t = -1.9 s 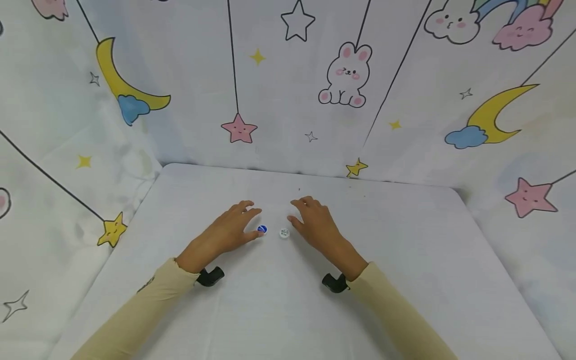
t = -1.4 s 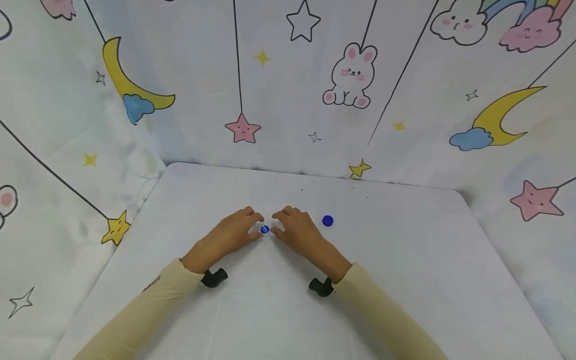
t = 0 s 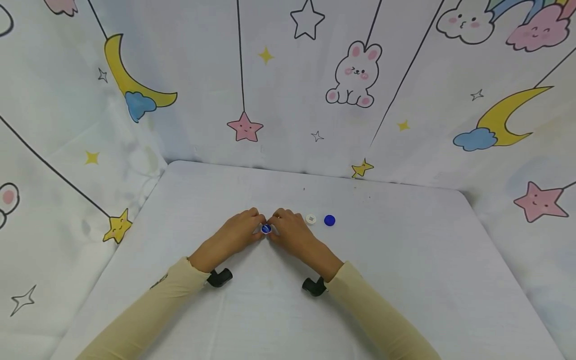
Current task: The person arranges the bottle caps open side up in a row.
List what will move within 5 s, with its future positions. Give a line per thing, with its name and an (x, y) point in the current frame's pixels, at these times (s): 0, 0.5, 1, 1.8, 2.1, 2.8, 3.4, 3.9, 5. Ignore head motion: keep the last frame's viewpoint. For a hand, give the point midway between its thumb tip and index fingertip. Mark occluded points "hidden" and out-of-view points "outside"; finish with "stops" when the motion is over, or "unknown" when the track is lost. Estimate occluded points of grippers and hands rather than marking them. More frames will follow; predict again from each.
left hand: (265, 231) (265, 232) (265, 230) (267, 228) (265, 225) (264, 223) (267, 220) (266, 226) (265, 232)

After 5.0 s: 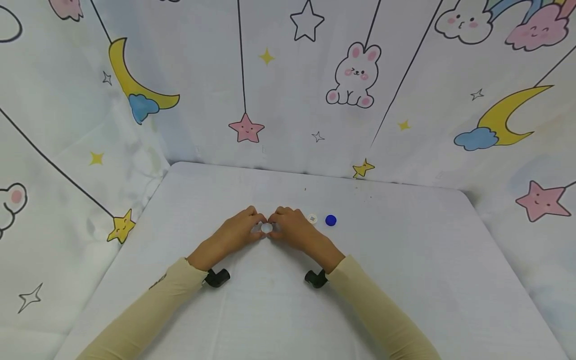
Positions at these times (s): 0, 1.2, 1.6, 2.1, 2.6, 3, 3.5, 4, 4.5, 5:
left hand: (266, 231) (286, 231) (291, 233) (292, 234) (291, 235) (291, 234) (291, 232) (292, 232) (290, 227) (288, 227)
right hand: (269, 231) (294, 231) (295, 236) (294, 236) (294, 236) (293, 236) (294, 235) (295, 234) stops

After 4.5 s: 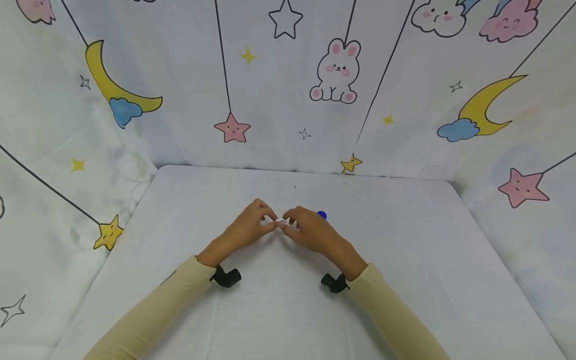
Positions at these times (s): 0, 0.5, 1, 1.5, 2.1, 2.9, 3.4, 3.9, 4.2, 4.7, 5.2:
left hand: (279, 225) (277, 225) (281, 222) (279, 228) (279, 229) (279, 230) (282, 222) (299, 215) stops
right hand: (283, 226) (283, 228) (286, 228) (285, 230) (283, 232) (283, 233) (293, 222) (307, 215) stops

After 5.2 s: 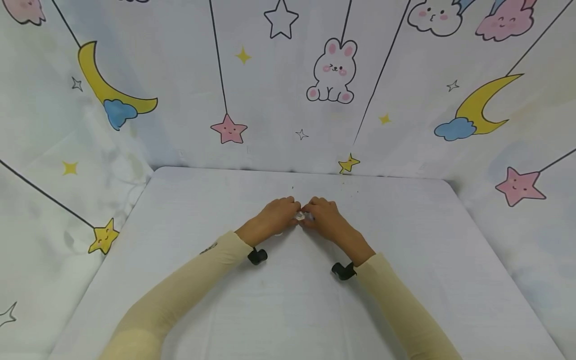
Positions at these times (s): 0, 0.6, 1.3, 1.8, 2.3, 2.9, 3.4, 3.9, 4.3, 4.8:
white bottle cap: (301, 216) (300, 213) (300, 213) (298, 209) (297, 212) (298, 211) (299, 216) (297, 223) (296, 229) (295, 231)
left hand: (300, 217) (298, 216) (299, 216) (295, 210) (294, 211) (297, 211) (298, 217) (295, 226) (294, 231) (294, 233)
right hand: (303, 219) (302, 217) (301, 216) (301, 214) (299, 215) (299, 217) (301, 221) (301, 228) (300, 233) (299, 235)

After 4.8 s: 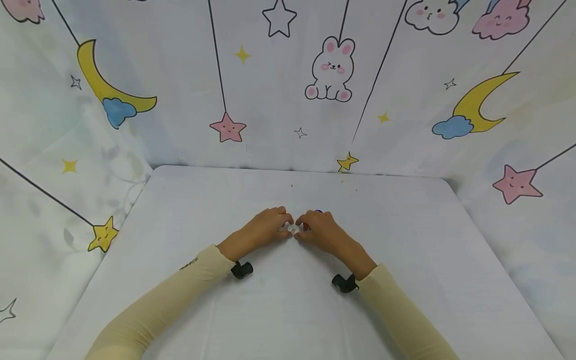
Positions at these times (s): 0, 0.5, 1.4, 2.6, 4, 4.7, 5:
left hand: (293, 231) (295, 226) (316, 214) (317, 216) (313, 219) (311, 214) (310, 215)
right hand: (298, 233) (305, 226) (322, 217) (322, 218) (316, 220) stops

